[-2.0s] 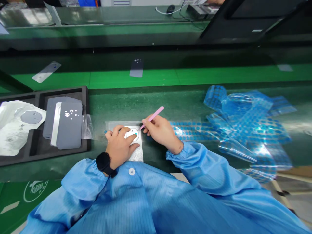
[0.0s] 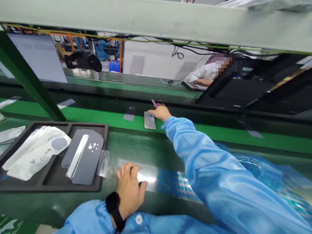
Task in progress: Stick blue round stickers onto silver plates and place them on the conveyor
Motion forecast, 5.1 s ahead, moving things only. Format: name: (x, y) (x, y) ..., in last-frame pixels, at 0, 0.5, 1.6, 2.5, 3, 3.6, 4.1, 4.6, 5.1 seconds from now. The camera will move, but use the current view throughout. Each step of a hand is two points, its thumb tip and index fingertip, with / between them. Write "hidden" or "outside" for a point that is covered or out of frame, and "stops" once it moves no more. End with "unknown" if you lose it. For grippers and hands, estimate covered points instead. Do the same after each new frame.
pink tweezers: (155, 104) (120, 110) (167, 159) (160, 160) (158, 161) (157, 162) (158, 162) (146, 186) (143, 184)
silver plate with gray back: (150, 120) (141, 116) stops
silver plate with gray back: (130, 112) (121, 109) (138, 189) (141, 191) (142, 192) stops
left hand: (140, 180)/(139, 170) (135, 175)/(136, 166) (138, 177)/(140, 165) (142, 185)/(141, 168) (142, 186)/(141, 170) (141, 186)/(142, 173) (142, 186)/(145, 181) (144, 187)/(143, 177) (143, 185)/(140, 173)
right hand: (145, 113)/(150, 109) (123, 115)/(123, 114) (156, 163)/(160, 166) (150, 165)/(153, 169) (148, 165)/(150, 170) (149, 166)/(150, 171) (151, 167)/(151, 169) (150, 186)/(144, 179) (149, 184)/(144, 179)

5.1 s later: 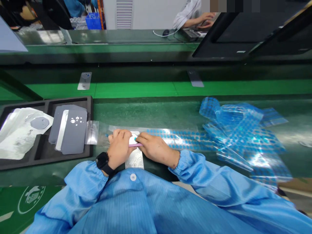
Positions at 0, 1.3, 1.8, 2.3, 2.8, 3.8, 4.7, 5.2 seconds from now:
pink tweezers: (135, 145) (167, 110) (157, 124) (157, 124) (144, 125) (139, 125) (143, 131) (134, 151)
silver plate with gray back: (134, 151) (43, 85) stops
silver plate with gray back: (75, 131) hidden (121, 146) (125, 154) (129, 152) stops
blue round sticker: hidden hidden hidden (147, 139) (134, 141) stops
right hand: (140, 144)/(136, 141) (159, 111)/(158, 116) (148, 128)/(149, 131) (146, 128)/(150, 133) (134, 129)/(137, 134) (132, 131)/(134, 135) (140, 137)/(136, 139) (136, 146)/(131, 146)

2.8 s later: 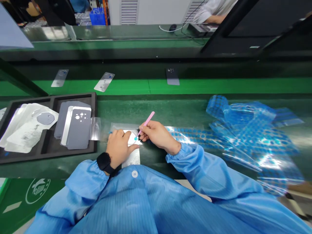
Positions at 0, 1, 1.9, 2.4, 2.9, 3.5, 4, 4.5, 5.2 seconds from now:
pink tweezers: (147, 122) (142, 122) (146, 128) (136, 149) (134, 138) (130, 61) (133, 78) (134, 65) (159, 127)
silver plate with gray back: (132, 149) (132, 148) (132, 148) (132, 147) (130, 147) (90, 79) stops
silver plate with gray back: (172, 76) (172, 76) (172, 76) (172, 76) (172, 76) (172, 76) (128, 77) (125, 70) (132, 145)
left hand: (135, 146)/(128, 135) (139, 147)/(131, 139) (139, 147)/(133, 142) (140, 146)/(131, 141) (138, 144)/(131, 135) (127, 137)/(124, 129) (126, 136)/(126, 131) (120, 130)/(116, 125) (128, 135)/(128, 121)
right hand: (136, 127)/(139, 131) (135, 128)/(137, 132) (143, 134)/(139, 136) (139, 143)/(134, 143) (137, 141)/(133, 135) (123, 71)/(129, 67) (128, 83)/(137, 82) (133, 78)/(133, 81) (149, 130)/(151, 135)

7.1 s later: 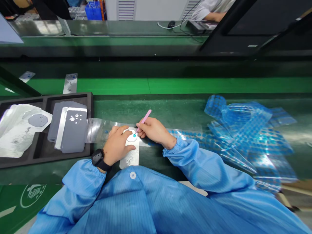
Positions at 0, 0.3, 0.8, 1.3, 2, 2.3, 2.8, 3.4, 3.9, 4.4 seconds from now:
pink tweezers: (144, 120) (144, 120) (137, 139) (135, 140) (145, 59) (161, 86) (164, 119) (160, 115) (160, 116) (153, 124)
silver plate with gray back: (130, 148) (130, 148) (130, 148) (129, 149) (119, 77) stops
silver plate with gray back: (74, 131) (74, 131) (74, 131) (74, 131) (77, 132) (69, 130) (116, 135) (132, 151) (135, 151) (137, 151)
blue round sticker: hidden hidden hidden hidden hidden hidden hidden hidden (150, 130) (141, 140)
left hand: (133, 147)/(132, 135) (132, 147)/(134, 138) (133, 147)/(133, 137) (133, 147)/(130, 134) (76, 130)/(61, 126) (68, 130)/(58, 131) (112, 143)/(116, 142) (135, 148)/(139, 136) (138, 147)/(144, 138) (140, 148)/(137, 137)
right hand: (136, 125)/(137, 130) (135, 125)/(136, 129) (138, 140)/(134, 138) (136, 141)/(134, 139) (134, 73)/(138, 66) (148, 98)/(151, 94) (153, 120)/(155, 126) (150, 119)/(152, 122) (150, 118)/(154, 123) (142, 127)/(145, 132)

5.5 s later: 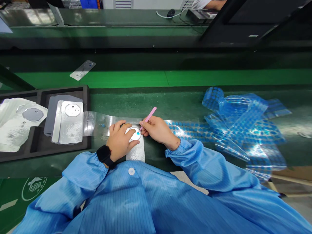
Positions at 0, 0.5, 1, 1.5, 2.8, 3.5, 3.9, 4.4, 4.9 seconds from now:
pink tweezers: (148, 118) (149, 118) (137, 141) (138, 141) (171, 93) (158, 110) (157, 111) (150, 111) (146, 112)
silver plate with gray back: (136, 144) (136, 144) (137, 143) (137, 143) (81, 64) stops
silver plate with gray back: (71, 122) (71, 122) (71, 122) (71, 122) hidden (128, 134) (131, 139) (132, 141) (132, 141)
blue round sticker: hidden hidden hidden hidden hidden hidden (147, 125) (139, 127) (136, 128)
right hand: (139, 123)/(141, 127) (140, 123)/(142, 125) (142, 140)/(138, 138) (141, 140)/(136, 136) (160, 100)/(159, 105) (147, 116)/(149, 118) (146, 116)/(149, 119) (139, 116)/(143, 120) (136, 118)/(139, 122)

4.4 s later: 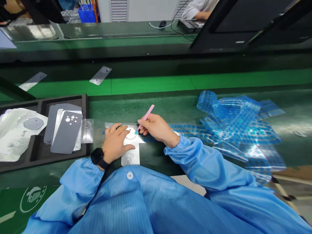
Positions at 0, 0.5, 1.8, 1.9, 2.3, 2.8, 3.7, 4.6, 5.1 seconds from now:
pink tweezers: (146, 116) (143, 118) (143, 118) (143, 118) (136, 138) (135, 146) (137, 75) (154, 121) (152, 118)
silver plate with gray back: (131, 146) (131, 146) (131, 146) (131, 146) (131, 146) (132, 147) (125, 102) (112, 79) (112, 79)
silver plate with gray back: (67, 132) (67, 132) (67, 132) (67, 132) (67, 132) (67, 132) (66, 123) (104, 134) (128, 142)
blue round sticker: (136, 133) (134, 133) (134, 133) (134, 134) hidden hidden (131, 91) hidden hidden
left hand: (133, 147)/(131, 133) (134, 148)/(131, 135) (133, 148)/(134, 137) (134, 148)/(134, 137) (134, 148)/(133, 137) (134, 149)/(130, 136) (88, 131)/(84, 127) (97, 143)/(105, 132) (130, 149)/(129, 135)
right hand: (137, 121)/(140, 126) (134, 123)/(136, 127) (135, 124)/(136, 127) (135, 123)/(137, 126) (142, 137)/(135, 135) (139, 143)/(134, 138) (131, 91)/(133, 89) (143, 125)/(147, 129) (143, 125)/(145, 127)

